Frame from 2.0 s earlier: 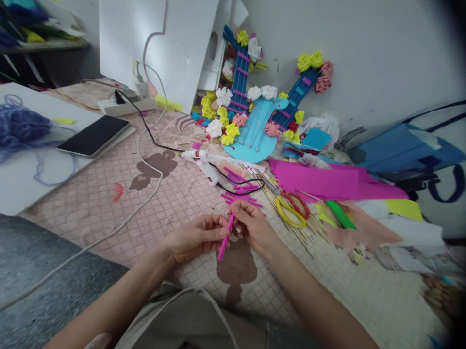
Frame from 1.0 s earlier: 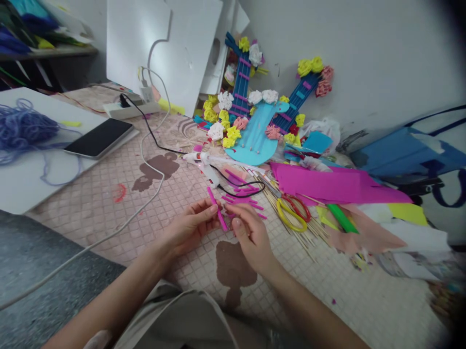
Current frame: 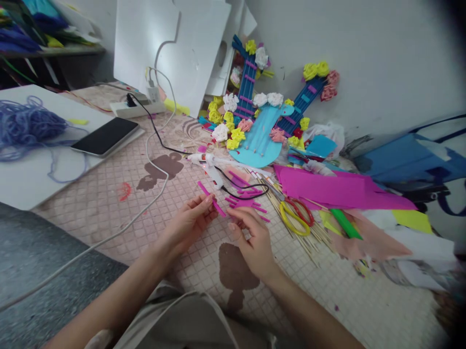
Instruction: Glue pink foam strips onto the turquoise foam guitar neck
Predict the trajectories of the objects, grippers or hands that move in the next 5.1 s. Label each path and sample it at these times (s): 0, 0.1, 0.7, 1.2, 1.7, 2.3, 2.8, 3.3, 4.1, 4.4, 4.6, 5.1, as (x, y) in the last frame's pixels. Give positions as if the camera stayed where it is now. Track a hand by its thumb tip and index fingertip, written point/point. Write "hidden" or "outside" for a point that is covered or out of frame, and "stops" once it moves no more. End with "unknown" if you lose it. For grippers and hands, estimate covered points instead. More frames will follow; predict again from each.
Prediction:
rolled pink paper tube: (212, 200) (210, 199) (198, 194) (202, 195) (190, 188) (180, 188) (185, 190) (185, 193) (190, 188) (191, 189) stops
white hot glue gun: (208, 165) (208, 165) (208, 165) (208, 165) (208, 165) (208, 165) (210, 165) (219, 161) (240, 216) stops
left hand: (214, 198)/(215, 198) (213, 198)/(214, 199) (201, 193)/(200, 195) (203, 193)/(202, 193) (190, 188)/(190, 187) (182, 186)/(182, 185) (187, 189)/(187, 188) (187, 191)/(189, 188) (193, 188)/(192, 189) stops
right hand: (233, 223)/(227, 210) (228, 221)/(225, 208) (237, 204)/(235, 217) (206, 211)/(211, 214) (259, 210)/(259, 219) (283, 170)/(285, 187) (219, 177)/(222, 166) (212, 172)/(212, 170) (231, 224)/(237, 226) (232, 224)/(239, 232) stops

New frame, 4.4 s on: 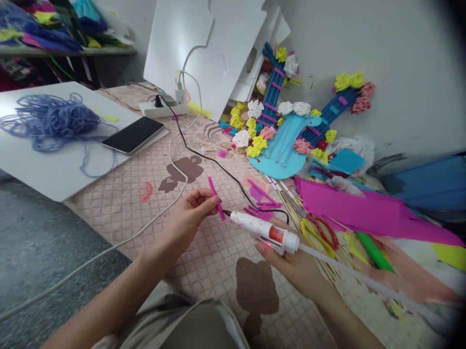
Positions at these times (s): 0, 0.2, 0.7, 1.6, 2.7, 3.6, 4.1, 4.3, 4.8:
rolled pink paper tube: (216, 198) (218, 200) (218, 200) (219, 199) (221, 202) (218, 209) (224, 217) (226, 217) (238, 222)
white hot glue gun: (265, 233) (264, 231) (265, 231) (268, 236) (267, 232) (237, 178) (228, 178) stops
left hand: (220, 199)/(217, 199) (220, 200)/(218, 201) (220, 200)/(219, 200) (220, 199)/(218, 200) (222, 203)/(220, 202) (220, 208)/(217, 209) (227, 217)/(223, 216) (228, 217)/(225, 216) (239, 221)/(237, 219)
right hand: (259, 241)/(263, 250) (257, 240)/(260, 245) (258, 241)/(264, 247) (261, 245)/(269, 255) (260, 243)/(268, 253) (233, 189)/(230, 185) (228, 194)/(229, 180) (240, 197)/(240, 180) (249, 260)/(240, 221)

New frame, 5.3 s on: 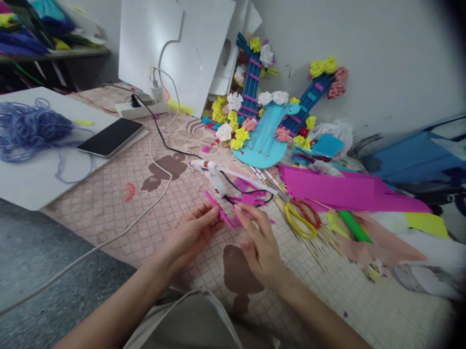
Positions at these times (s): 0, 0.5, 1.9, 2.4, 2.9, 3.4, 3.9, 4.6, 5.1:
rolled pink paper tube: (219, 210) (223, 213) (230, 215) (276, 189) hidden hidden hidden hidden hidden
short wooden stick: hidden hidden hidden (259, 225) (259, 225) (259, 225) (270, 227) (258, 219) (247, 218)
left hand: (220, 209)/(221, 206) (224, 212)/(223, 213) (220, 211)/(221, 214) (217, 220)/(215, 228) (220, 236)/(222, 236) (237, 226)/(245, 224) (237, 235)/(237, 244) (243, 234)/(241, 237) (237, 234)/(244, 232)
right hand: (243, 242)/(238, 211) (233, 235)/(232, 213) (246, 224)/(243, 218) (271, 184)/(270, 186) (264, 176)/(262, 176) (272, 213)/(272, 217) (280, 227)/(281, 231) (268, 223)/(268, 226) (254, 222)/(254, 224)

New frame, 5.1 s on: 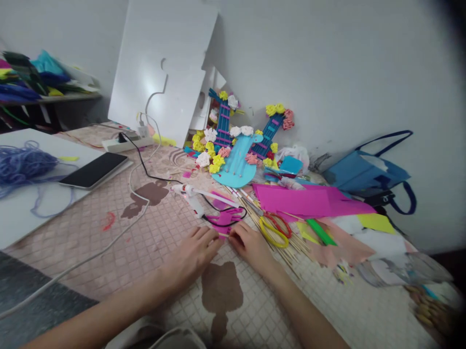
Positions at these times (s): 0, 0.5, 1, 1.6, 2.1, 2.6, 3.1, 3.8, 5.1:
short wooden stick: (223, 235) (223, 230) (219, 246) (224, 244) (223, 245) (222, 244) (222, 244) hidden (210, 249)
small flat pink paper piece: (222, 231) (224, 235) (212, 246) (219, 237) (219, 238) (219, 238) (219, 238) (206, 252) (206, 252)
white tissue: (350, 223) (350, 223) (350, 223) (350, 223) (354, 215) (357, 208) (331, 224) (250, 271) (161, 218)
left hand: (215, 251)/(221, 249) (222, 249)/(225, 254) (196, 260)/(207, 256) (212, 261)/(221, 258) (211, 260)/(219, 257) (213, 259)/(219, 257) (212, 260)/(219, 257) (251, 260)/(255, 253) (166, 219)/(173, 219)
right hand: (231, 238)/(231, 240) (234, 236)/(234, 238) (226, 248)/(227, 244) (357, 214)/(356, 214) unknown

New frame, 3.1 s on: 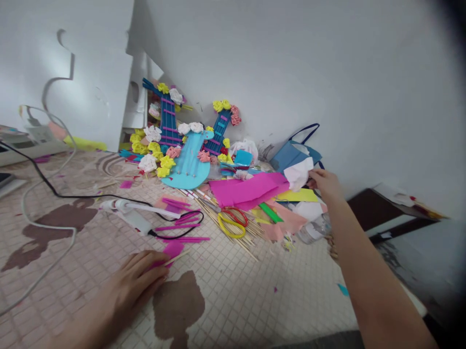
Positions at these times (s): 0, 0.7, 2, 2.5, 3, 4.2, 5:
white hot glue gun: (127, 212) (127, 212) (123, 211) (135, 210) (127, 222) (129, 224) (132, 234)
short wooden stick: (175, 258) hidden (158, 269) stops
small flat pink paper piece: (172, 251) (141, 275) stops
white tissue: (273, 207) (199, 281) (75, 256) (89, 222) (99, 206) (111, 206) (119, 209)
left hand: (163, 281)/(171, 274) (196, 270)/(205, 258) (79, 256)/(97, 251) (91, 223)/(94, 214) (104, 216)/(111, 203) (105, 214)/(118, 199) (127, 211)/(119, 215)

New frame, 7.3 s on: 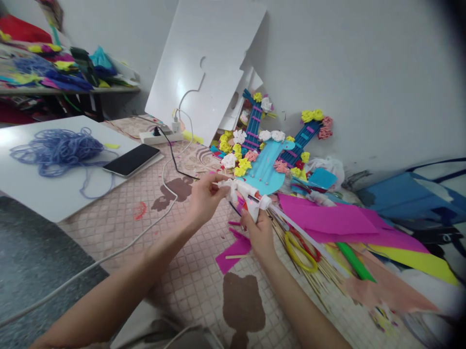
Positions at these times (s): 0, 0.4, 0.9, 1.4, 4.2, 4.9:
white tissue: (230, 188) (230, 188) (233, 202) (239, 198) (247, 206) (238, 202)
left hand: (228, 189)/(228, 181) (228, 191)/(231, 191) (233, 201)/(232, 200) (249, 202)/(242, 198) (247, 212)/(251, 218) (241, 197)/(243, 202)

